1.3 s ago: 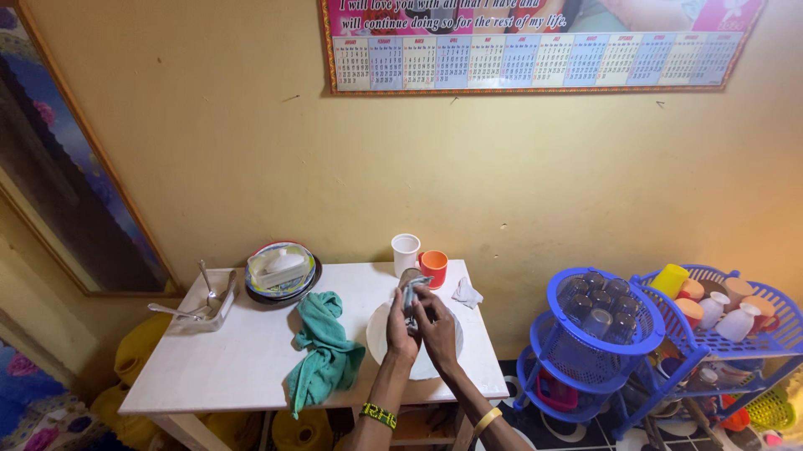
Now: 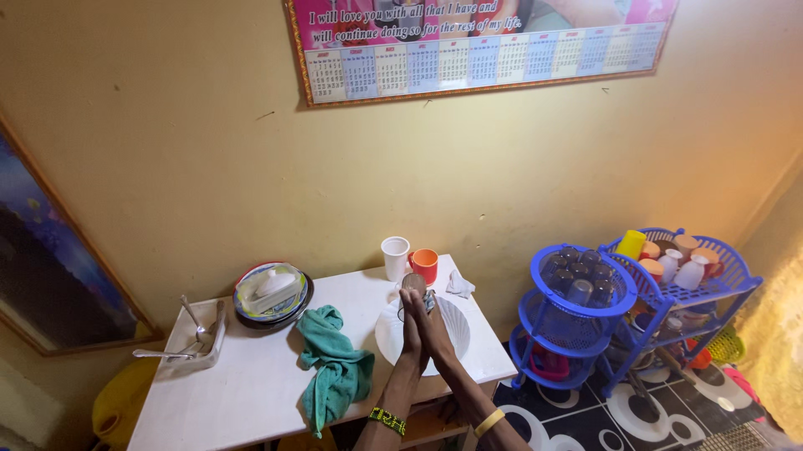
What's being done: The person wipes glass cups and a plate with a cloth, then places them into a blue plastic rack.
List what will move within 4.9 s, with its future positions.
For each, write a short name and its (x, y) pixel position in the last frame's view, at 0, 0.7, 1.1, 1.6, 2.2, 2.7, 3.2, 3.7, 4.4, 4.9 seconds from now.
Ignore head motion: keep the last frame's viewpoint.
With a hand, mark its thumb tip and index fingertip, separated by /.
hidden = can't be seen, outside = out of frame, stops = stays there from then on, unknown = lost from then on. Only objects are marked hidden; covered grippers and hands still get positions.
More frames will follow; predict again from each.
clear smoky glass cup: (413, 289) (455, 289) (458, 289) (473, 311) (468, 322) (462, 309) (444, 303) (455, 313) (456, 290) (465, 260)
blue-grey striped cloth: (429, 301) (457, 297) (461, 293) (466, 288) (448, 289) (454, 286) (431, 275) (449, 293) (473, 288) (473, 265)
left hand: (400, 296)/(421, 285) (441, 282)/(455, 281) (434, 275)/(444, 270) (435, 265)/(450, 296) (432, 276)/(443, 294) (413, 269)/(432, 293) (391, 267)/(421, 284) (403, 277)/(420, 298) (432, 281)/(427, 280) (474, 278)/(447, 262)
right hand: (416, 297)/(413, 290) (461, 252)/(453, 271) (469, 276)/(455, 262) (468, 274)/(455, 290) (450, 284)/(447, 283) (465, 282)/(450, 266) (447, 298)/(433, 271) (451, 270)/(433, 276) (489, 267)/(460, 271) (481, 255)/(465, 254)

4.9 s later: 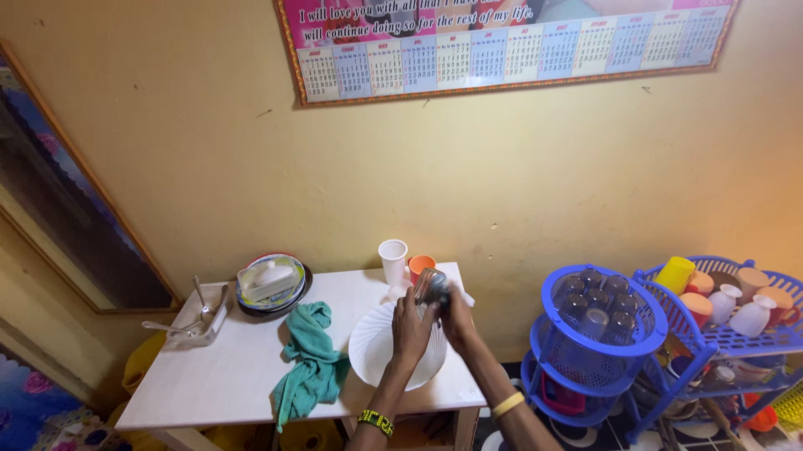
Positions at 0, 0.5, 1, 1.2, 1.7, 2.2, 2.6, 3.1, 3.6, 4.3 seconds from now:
clear smoky glass cup: (429, 286) (423, 300) (417, 280) (423, 293) (434, 305) (409, 300) (410, 298) (410, 296) (441, 313) (427, 305)
blue-grey striped cloth: (438, 292) (432, 286) (416, 294) (433, 281) (446, 289) (443, 305) (450, 310) (431, 296) (445, 283) (433, 310)
left hand: (434, 307)/(410, 286) (434, 310)/(413, 280) (420, 304)/(399, 280) (434, 315)/(420, 290) (454, 322)/(440, 291) (414, 300)/(414, 285) (410, 297)/(417, 288) (395, 287)/(414, 283) (449, 316)/(436, 292) (425, 300)/(425, 285)
right hand: (446, 283)/(433, 279) (435, 279)/(430, 279) (414, 299)/(432, 276) (433, 278)/(433, 275) (462, 274)/(437, 284) (454, 284)/(451, 290) (460, 300)/(445, 297) (432, 306)/(428, 298) (458, 269)/(438, 283) (442, 294)/(430, 292)

